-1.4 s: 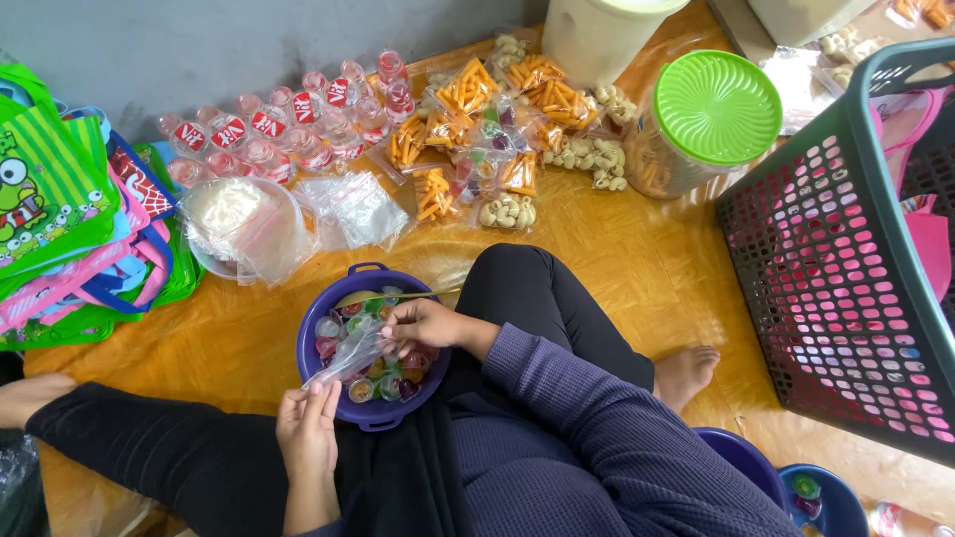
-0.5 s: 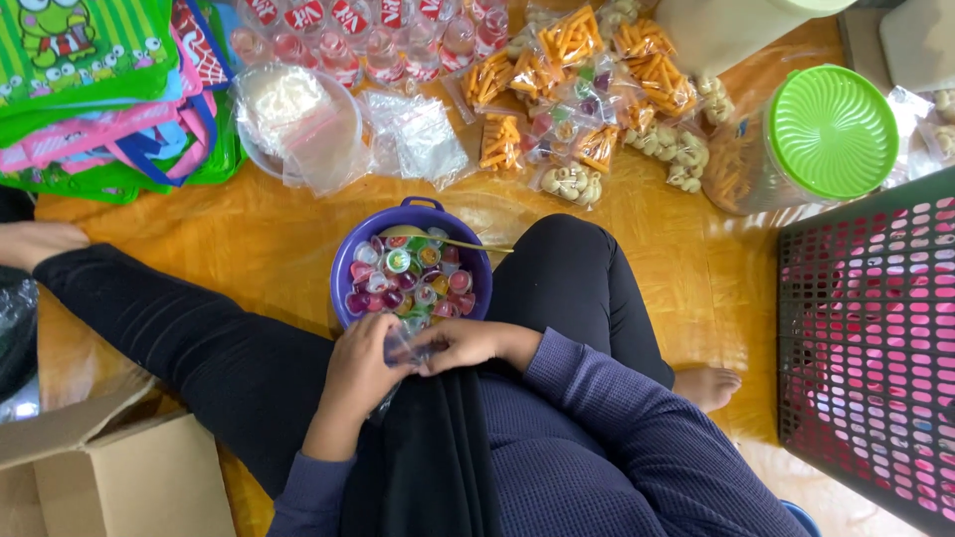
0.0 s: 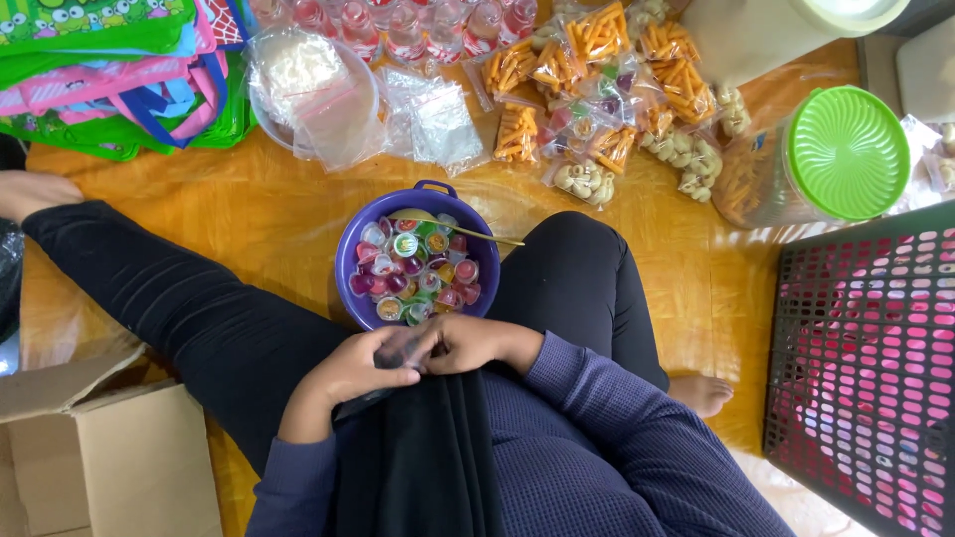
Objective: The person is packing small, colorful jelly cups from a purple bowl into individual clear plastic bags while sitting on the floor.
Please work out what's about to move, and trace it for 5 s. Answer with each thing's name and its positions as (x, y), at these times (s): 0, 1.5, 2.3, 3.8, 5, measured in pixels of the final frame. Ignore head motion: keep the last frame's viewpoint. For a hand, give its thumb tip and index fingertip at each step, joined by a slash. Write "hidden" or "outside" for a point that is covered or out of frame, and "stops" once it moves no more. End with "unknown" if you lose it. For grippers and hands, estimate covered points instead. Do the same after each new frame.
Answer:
clear plastic zip bag: (401, 351) (360, 303) (339, 307) (359, 329) (391, 331)
pink jelly cup: hidden hidden (337, 310) (373, 337) (397, 346)
left hand: (415, 381)/(410, 336) (396, 322)/(358, 272) (343, 302)/(340, 276) (341, 330)/(362, 292) (383, 325)/(389, 316)
right hand: (426, 372)/(409, 375) (452, 277)/(450, 272) (397, 321)/(377, 303) (362, 300)/(344, 266) (414, 316)/(410, 289)

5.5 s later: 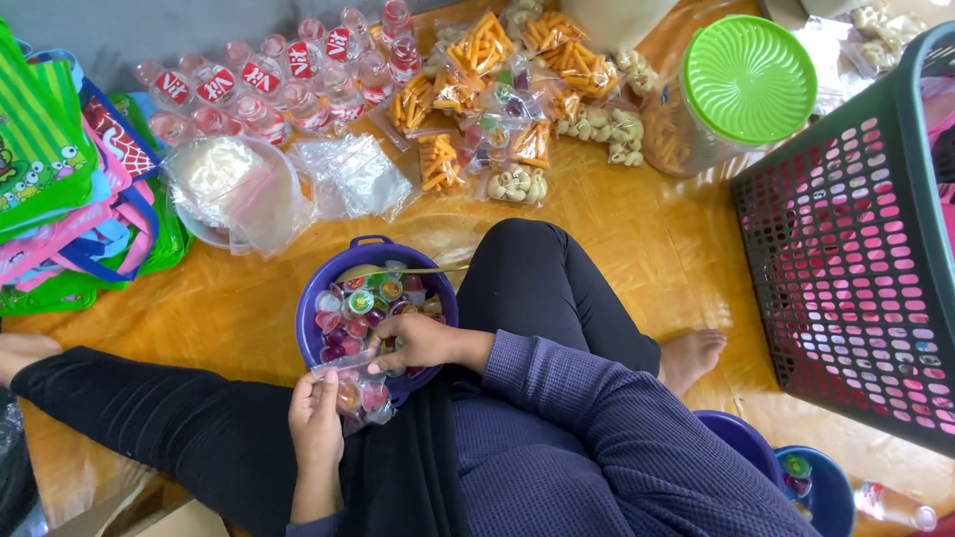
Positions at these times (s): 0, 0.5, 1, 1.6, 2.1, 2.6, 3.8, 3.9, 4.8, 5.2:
clear plastic zip bag: (358, 389) (360, 391) (369, 390) (374, 392) (368, 392) (360, 389) (512, 82) stops
clear plastic zip bag: hidden hidden hidden hidden hidden hidden hidden hidden (372, 176) (399, 178)
orange jelly cup: (348, 397) (352, 394) (363, 391) (367, 389) (364, 394) (352, 399) hidden hidden hidden hidden
left hand: (329, 377)/(334, 372) (331, 374)/(336, 368) (344, 373)/(347, 366) (354, 372)/(353, 366) (336, 373)/(350, 368) (320, 377)/(335, 376) (121, 459)/(144, 417) (126, 454)/(147, 412) (132, 431)/(157, 393) (132, 431)/(154, 395)
right hand: (377, 371)/(374, 357) (374, 371)/(371, 361) (373, 364)/(368, 354) (370, 367)/(365, 357) (377, 363)/(371, 355) (398, 370)/(390, 340) (430, 218)/(411, 183) (428, 210)/(402, 184) (402, 191)/(403, 175) (417, 165)/(414, 169)

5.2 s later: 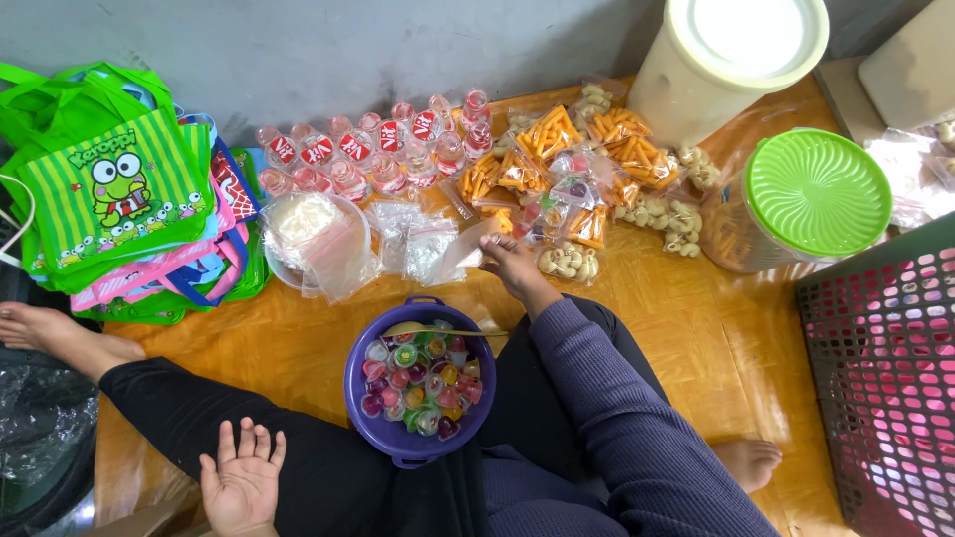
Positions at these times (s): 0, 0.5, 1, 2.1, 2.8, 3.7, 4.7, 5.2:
clear plastic zip bag: (467, 249) (450, 334) (405, 410) (368, 442) (381, 430) (385, 456) (359, 433) (377, 425)
left hand: (203, 456)/(227, 424) (377, 407)/(384, 379) (378, 422)/(378, 407) (358, 437)/(366, 448) (423, 468)/(371, 418) (407, 475)/(368, 418) (394, 440)/(343, 398) (404, 434)/(365, 400)
right hand: (485, 239)/(481, 242) (462, 333)/(449, 323) (437, 394)/(430, 381) (371, 478)/(361, 447) (406, 425)/(403, 419) (418, 457)/(400, 458) (455, 403)/(430, 387) (425, 392)/(415, 386)

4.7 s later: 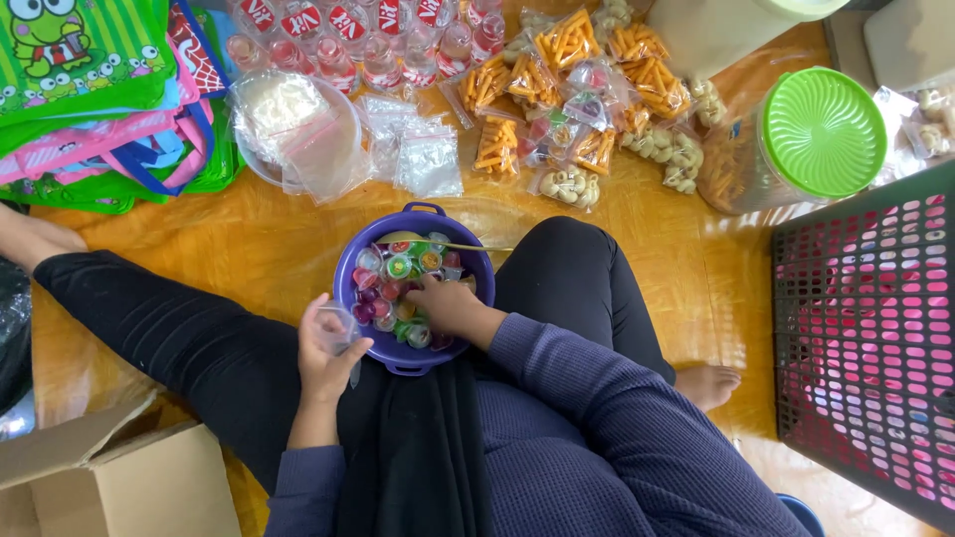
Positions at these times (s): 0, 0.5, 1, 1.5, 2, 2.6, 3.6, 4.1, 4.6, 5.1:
clear plastic zip bag: (339, 333) (360, 325) (363, 323) (348, 330) (341, 336) (372, 368) (380, 372) (383, 356) (392, 366) (392, 357)
red jelly cup: hidden (412, 285) (362, 326) (349, 342) (351, 347) (375, 363) hidden hidden hidden hidden
green jelly cup: hidden hidden hidden hidden (415, 325) (352, 324) (369, 368) (371, 360) (379, 371) hidden
left hand: (378, 341)/(323, 296) (388, 336)/(350, 298) (395, 336)/(364, 301) (364, 330)/(333, 294) (341, 331)/(335, 302) (366, 344)/(374, 319) (354, 342)/(389, 308) (381, 331)/(383, 331) (383, 342)/(384, 334) (403, 361)/(391, 338)
right hand: (435, 315)/(409, 298) (416, 294)/(406, 287) (376, 301)/(358, 284) (411, 360)/(408, 344) (429, 346)/(432, 340) (332, 341)/(323, 322) (390, 349)/(373, 353) (400, 365)/(392, 339) (392, 342)/(397, 328) (403, 335)/(394, 333)

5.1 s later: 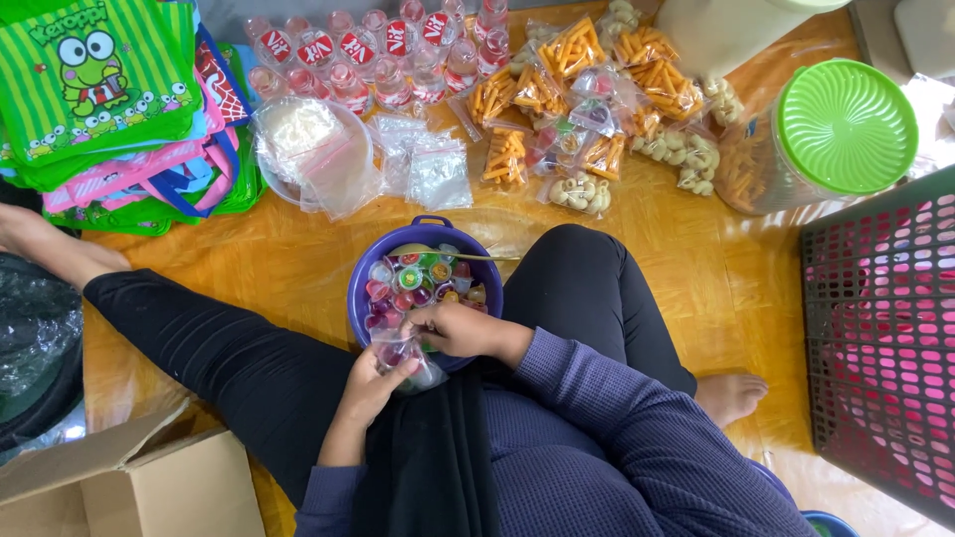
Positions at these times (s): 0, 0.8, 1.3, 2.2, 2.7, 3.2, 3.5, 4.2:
clear plastic zip bag: (407, 361) (412, 360) (405, 353) (416, 354) (429, 360) stops
green jelly cup: hidden hidden (398, 363) (420, 379) (433, 379) (436, 379) (440, 375) (441, 371)
left hand: (420, 365)/(408, 344) (411, 354)/(401, 330) (391, 348)/(391, 335) (390, 342)/(397, 338) (405, 347)/(407, 340) stops
right hand: (416, 339)/(407, 338) (418, 358)/(410, 348) (427, 341)/(411, 313) (427, 333)/(425, 328) (428, 340)/(422, 335) stops

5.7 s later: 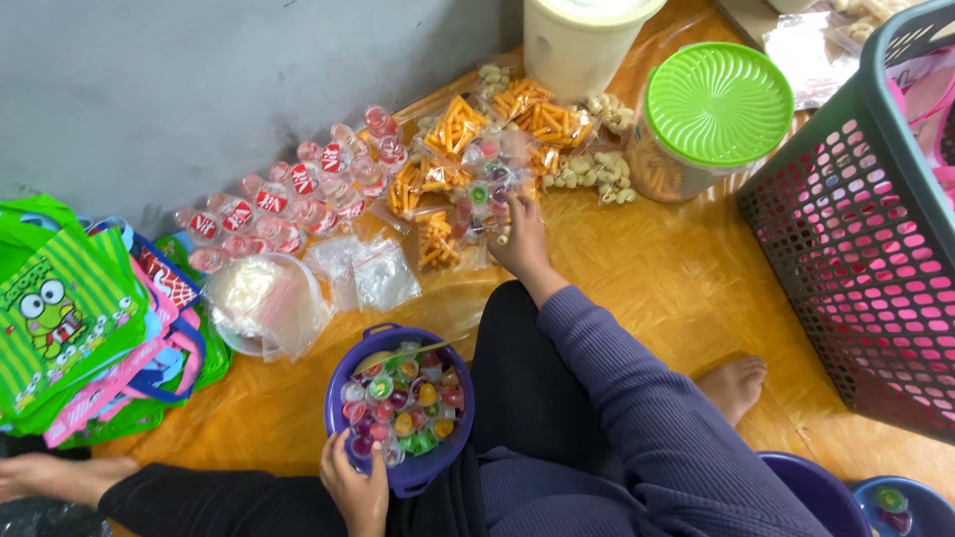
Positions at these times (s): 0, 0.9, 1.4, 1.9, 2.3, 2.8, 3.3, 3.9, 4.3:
clear plastic zip bag: (489, 155) (553, 137) (608, 123) (607, 123) (597, 118) (596, 112) (565, 112) (504, 146) (504, 146)
clear plastic zip bag: (489, 201) (542, 166) (591, 165) (589, 167) (581, 168) (585, 164) (558, 165) (505, 176) (505, 176)
orange jelly cup: hidden hidden (593, 125) (590, 124) (578, 123) (580, 115) (545, 115) hidden hidden
red jelly cup: hidden hidden (590, 181) (588, 179) (581, 180) (584, 175) (561, 176) hidden hidden
green jelly cup: (479, 195) (542, 162) (576, 145) (572, 147) (562, 151) (563, 143) (533, 150) (517, 180) (517, 180)
left hand: (380, 449)/(349, 433) (388, 439)/(360, 434) (389, 438)/(364, 427) (390, 434)/(363, 426) (391, 436)/(366, 425) (389, 433)/(365, 420) (390, 433)/(364, 419) (386, 425)/(361, 413) (389, 424)/(368, 411)
right hand: (495, 241)/(504, 191) (566, 153)/(571, 145) (615, 137)/(612, 132) (613, 139)/(607, 134) (603, 139)/(594, 137) (606, 130)/(595, 126) (574, 122)/(565, 120) (417, 292)/(391, 265) (420, 288)/(421, 287)

